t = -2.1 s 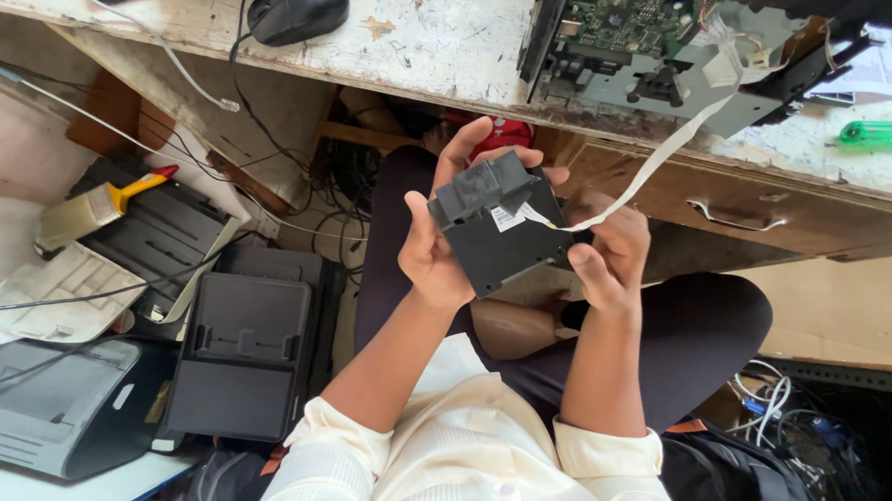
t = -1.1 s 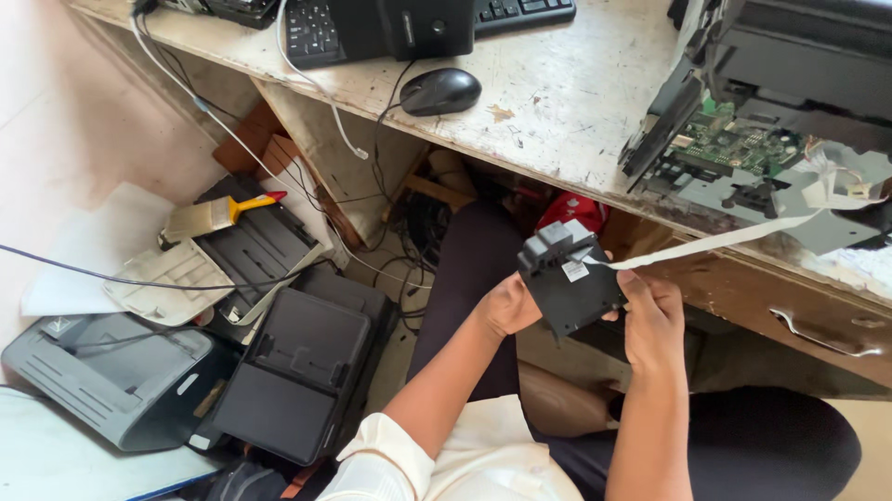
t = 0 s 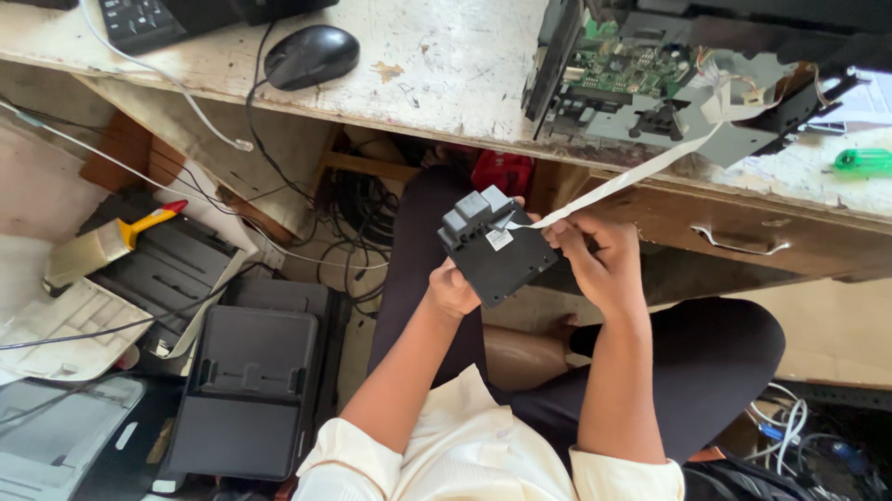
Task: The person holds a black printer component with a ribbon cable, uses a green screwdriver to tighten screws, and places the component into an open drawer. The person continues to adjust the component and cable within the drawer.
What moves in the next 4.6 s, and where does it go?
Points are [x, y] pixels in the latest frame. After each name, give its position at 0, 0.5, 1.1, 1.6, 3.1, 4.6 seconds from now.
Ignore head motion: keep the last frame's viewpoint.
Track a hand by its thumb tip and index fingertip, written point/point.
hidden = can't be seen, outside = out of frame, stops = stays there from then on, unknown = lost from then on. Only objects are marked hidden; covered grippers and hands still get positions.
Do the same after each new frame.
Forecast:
black printer control panel with ribbon cable: [499, 249] [487, 241] [488, 258] [492, 262] [510, 257] [517, 260]
small silver screw: hidden hidden hidden hidden [575, 253] [562, 285]
left hand: [459, 274]/[518, 201] [440, 264]/[504, 199] [434, 277]/[499, 205] [442, 243]/[504, 216] [462, 274]/[535, 230] [471, 279]/[517, 233]
right hand: [558, 224]/[551, 230] [543, 187]/[530, 155] [413, 108]/[424, 43] [450, 107]/[436, 91] [569, 255]/[579, 241] [569, 296]/[567, 271]

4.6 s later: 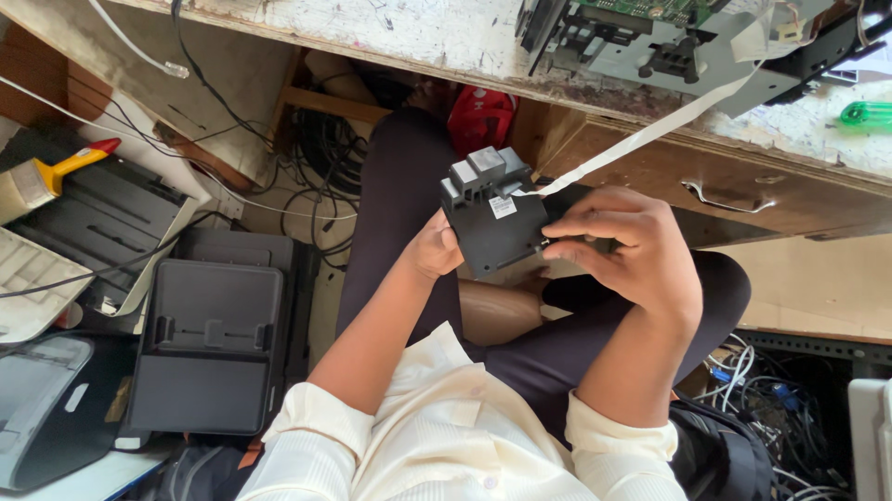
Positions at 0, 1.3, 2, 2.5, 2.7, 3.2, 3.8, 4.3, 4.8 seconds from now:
black printer control panel with ribbon cable: [496, 214] [490, 216] [481, 194] [518, 140] [529, 141] [508, 153] [505, 160] [500, 157] [491, 182]
left hand: [447, 234]/[497, 186] [440, 239]/[495, 189] [434, 225]/[495, 170] [523, 196]/[484, 134] [523, 199]/[492, 135] [536, 191]/[492, 142] [538, 200]/[489, 149] [530, 200]/[480, 145] [485, 200]/[477, 142]
right hand: [552, 255]/[552, 229] [553, 255]/[547, 236] [537, 232]/[546, 211] [520, 205]/[538, 189] [510, 207]/[526, 181] [497, 201]/[510, 184] [493, 206]/[510, 181] [493, 206]/[508, 192] [510, 205]/[524, 196]

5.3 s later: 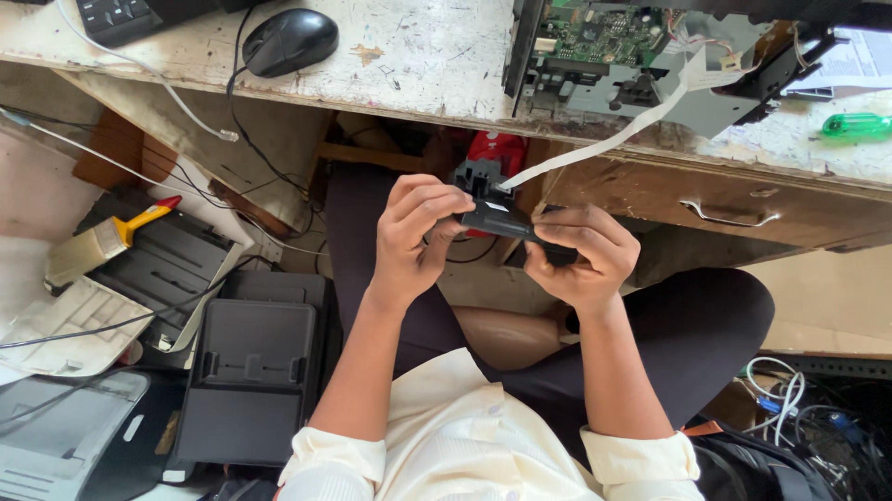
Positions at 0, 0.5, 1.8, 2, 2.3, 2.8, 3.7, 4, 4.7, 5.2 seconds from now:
black printer control panel with ribbon cable: [493, 213] [500, 193] [518, 229] [523, 231] [526, 234] [521, 225] [517, 223] [520, 223] [511, 224] [508, 222]
green screwdriver: [859, 127] [859, 127] [859, 127] [843, 146] outside [726, 193] [712, 192] [706, 192] [708, 205] [697, 203]
left hand: [466, 217]/[468, 201] [468, 197]/[474, 184] [503, 270]/[474, 275] [508, 272]/[480, 277] [512, 277]/[483, 281] [509, 269]/[479, 274] [505, 268]/[477, 273] [525, 278]/[481, 268] [532, 276]/[476, 262] [529, 275]/[473, 259]
right hand: [529, 232]/[541, 228] [515, 219]/[524, 223] [881, 166]/[862, 119] [853, 185]/[846, 144] [884, 170]/outside [697, 198]/[799, 134] [683, 206]/[782, 146] [676, 211]/[773, 150] [675, 218]/[784, 165] [665, 225]/[765, 171]

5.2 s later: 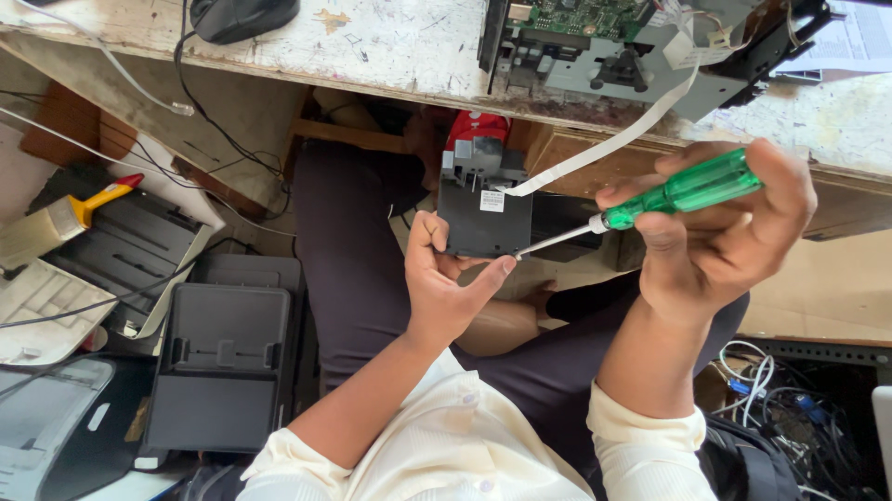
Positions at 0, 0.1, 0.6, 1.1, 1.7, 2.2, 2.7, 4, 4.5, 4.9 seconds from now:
black printer control panel with ribbon cable: [485, 206] [487, 206] [495, 212] [500, 209] [499, 207] [501, 205] [507, 211] [511, 216] [491, 206] [487, 203]
green screwdriver: [677, 193] [675, 188] [667, 184] [646, 173] [650, 169] [670, 176] [669, 173] [658, 160] [687, 163] [662, 179]
small silver screw: [517, 256] [512, 254] [498, 251] [486, 257] [487, 255] [488, 253] [494, 258] [497, 255] [517, 251] [520, 252]
left hand: [506, 262]/[448, 245] [506, 263]/[451, 246] [514, 269]/[460, 256] [499, 266]/[481, 256] [492, 255]/[481, 258] [500, 257]/[484, 256] [508, 265]/[485, 266] [510, 261]/[489, 254] [474, 234]/[470, 236] [468, 237]/[462, 239]
right hand: [645, 212]/[749, 157] [643, 208]/[748, 152] [637, 203]/[741, 146] [626, 194]/[716, 129] [631, 189]/[724, 126] [651, 200]/[759, 130] [654, 194]/[755, 126] [641, 172]/[735, 101] [671, 175]/[776, 111] [637, 196]/[728, 138]

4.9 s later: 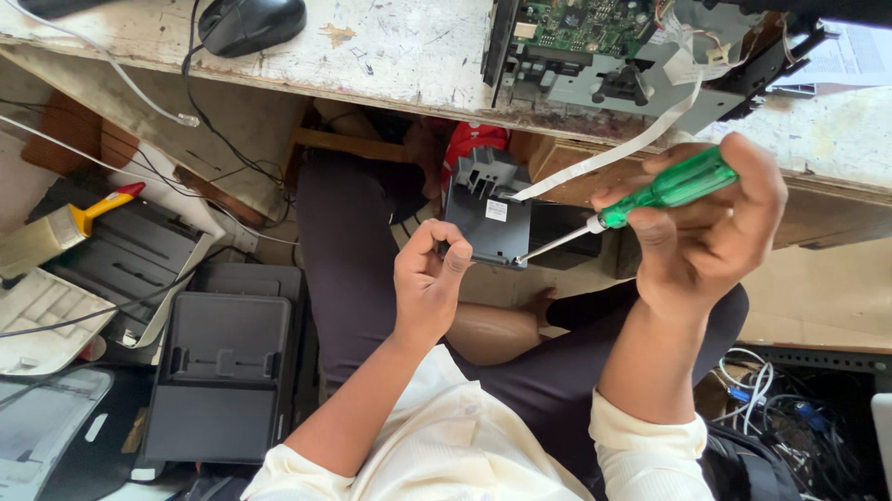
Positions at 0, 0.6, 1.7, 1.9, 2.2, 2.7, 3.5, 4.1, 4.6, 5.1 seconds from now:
black printer control panel with ribbon cable: [489, 213] [487, 212] [493, 218] [491, 217] [485, 213] [484, 218] [470, 207] [475, 216] [480, 201] [513, 186]
green screwdriver: [663, 191] [613, 207] [611, 237] [608, 237] [623, 242] [583, 240] [551, 256] [518, 280] [520, 271] [538, 248]
small silver screw: [521, 262] [516, 262] [524, 269] [521, 267] [513, 261] [492, 263] [495, 250] hidden hidden hidden
left hand: [470, 246]/[464, 249] [468, 239]/[464, 246] [469, 245]/[468, 252] [467, 243]/[465, 250] [459, 242]/[459, 249] [453, 230]/[435, 214] [445, 224]/[420, 193] [481, 251]/[434, 201] [464, 237]/[435, 194] [478, 216]/[485, 207]
right hand: [639, 207]/[728, 152] [617, 236]/[665, 154] [600, 254]/[642, 195] [604, 245]/[640, 193] [613, 251]/[668, 196] [583, 258]/[621, 199] [517, 253]/[526, 249] [510, 243]/[488, 225] [510, 239]/[495, 219] [541, 217]/[521, 198]

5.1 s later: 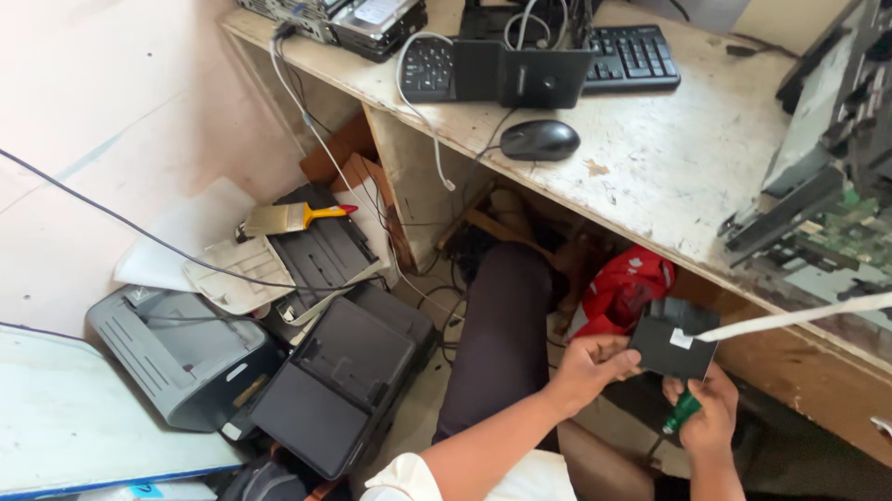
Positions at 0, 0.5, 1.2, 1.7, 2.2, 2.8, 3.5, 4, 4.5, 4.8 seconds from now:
black printer control panel with ribbon cable: [675, 341] [673, 339] [667, 345] [664, 337] [660, 338] [668, 353] [662, 379] [670, 397] [650, 375] [659, 386]
green screwdriver: [680, 413] [680, 412] [671, 414] [678, 413] [676, 419] [703, 437] [683, 442] [696, 451] stops
small silver screw: hidden hidden hidden hidden hidden [679, 396] [674, 429] [686, 450] hidden hidden
left hand: [632, 354]/[638, 348] [634, 352]/[641, 346] [625, 353]/[642, 349] [626, 360]/[641, 341] [628, 368]/[645, 338] [632, 381]/[651, 355] [635, 405]/[648, 365] [647, 435]/[652, 378] [650, 428]/[639, 365] [651, 449]/[643, 379]
right hand: [694, 384]/[676, 356] [695, 381]/[676, 362] [682, 382]/[670, 365] [688, 374]/[673, 367] [690, 373]/[669, 378] [759, 392]/[771, 391] [713, 397]/[688, 387] [724, 406]/[697, 396] [686, 398]/[671, 391] [700, 395]/[686, 376]

